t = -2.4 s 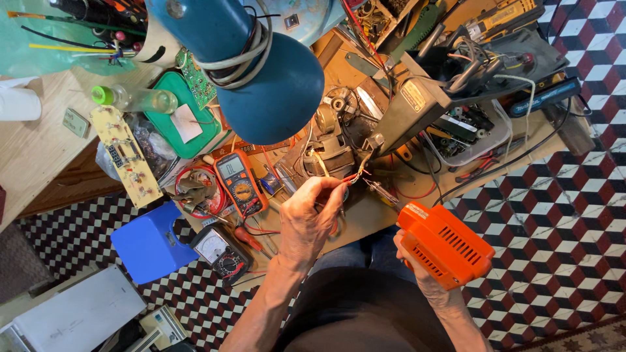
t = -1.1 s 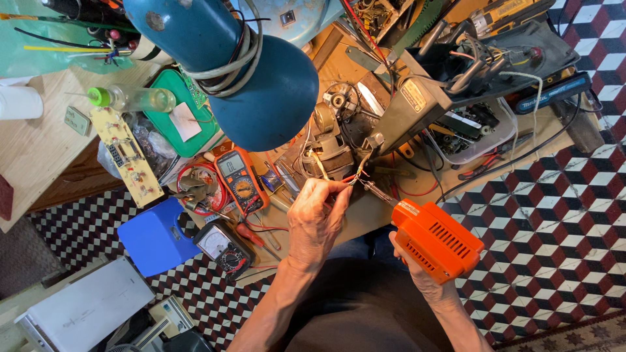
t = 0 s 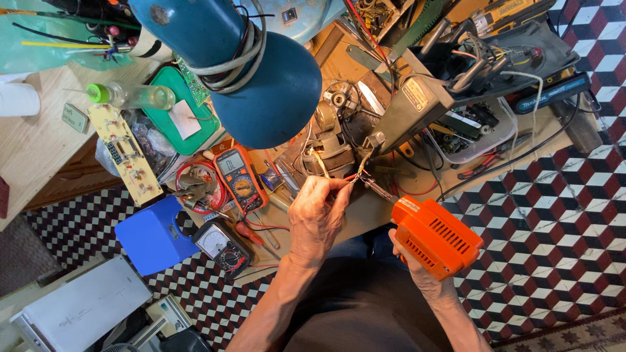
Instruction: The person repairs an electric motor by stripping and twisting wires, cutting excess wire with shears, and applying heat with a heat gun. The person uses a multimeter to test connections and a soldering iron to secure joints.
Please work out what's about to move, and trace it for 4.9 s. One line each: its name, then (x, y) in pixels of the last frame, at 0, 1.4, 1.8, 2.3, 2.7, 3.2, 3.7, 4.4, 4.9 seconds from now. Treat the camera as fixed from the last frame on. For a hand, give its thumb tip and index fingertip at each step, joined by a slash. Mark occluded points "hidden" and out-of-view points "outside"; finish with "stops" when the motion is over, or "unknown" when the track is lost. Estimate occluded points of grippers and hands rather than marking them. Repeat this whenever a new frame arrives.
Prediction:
orange soldering gun: (434, 236) (435, 235) (435, 235) (433, 233) (434, 236) (435, 235) (436, 235) (447, 242) (462, 259)
left hand: (348, 187)/(343, 185) (349, 185)/(344, 183) (350, 183)/(344, 181) (349, 182)/(343, 179) (351, 185)/(345, 182) (350, 183)/(345, 180) (319, 190)/(316, 185) (323, 202)/(318, 194) (320, 212)/(325, 218)
right hand: (392, 239)/(389, 240) (395, 235)/(389, 235) (393, 236)/(393, 234) (392, 233)/(389, 233) (394, 238)/(390, 234) (393, 239)/(387, 231) (400, 237)/(389, 230) (400, 240)/(395, 235) (431, 247)/(438, 238)

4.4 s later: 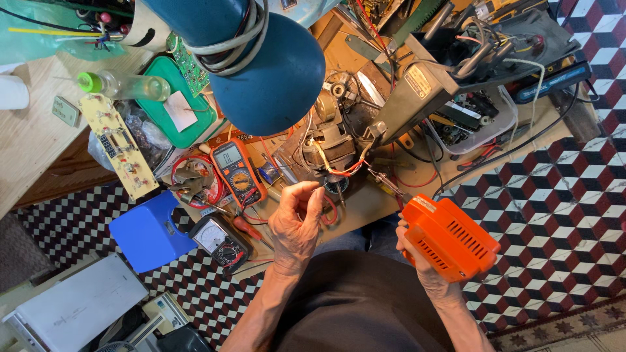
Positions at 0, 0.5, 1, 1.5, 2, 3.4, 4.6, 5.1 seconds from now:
orange soldering gun: (448, 237) (463, 254) (611, 172) outside outside outside hidden hidden
red and yellow motor wires: (345, 172) (345, 172) (345, 172) (345, 172) (345, 172) (297, 154) (284, 156) (290, 156)
left hand: (322, 194)/(317, 186) (319, 205)/(325, 212) (324, 184)/(324, 181) (303, 196)/(297, 192) (319, 189)/(322, 186) (312, 148)/(318, 148) (313, 151)/(313, 153) (314, 154)/(316, 156)
right hand: (400, 235)/(395, 229) (432, 242)/(439, 232) (579, 176)/outside outside outside (329, 133)/(321, 131) (317, 140)/(313, 136) (320, 139)/(318, 138)

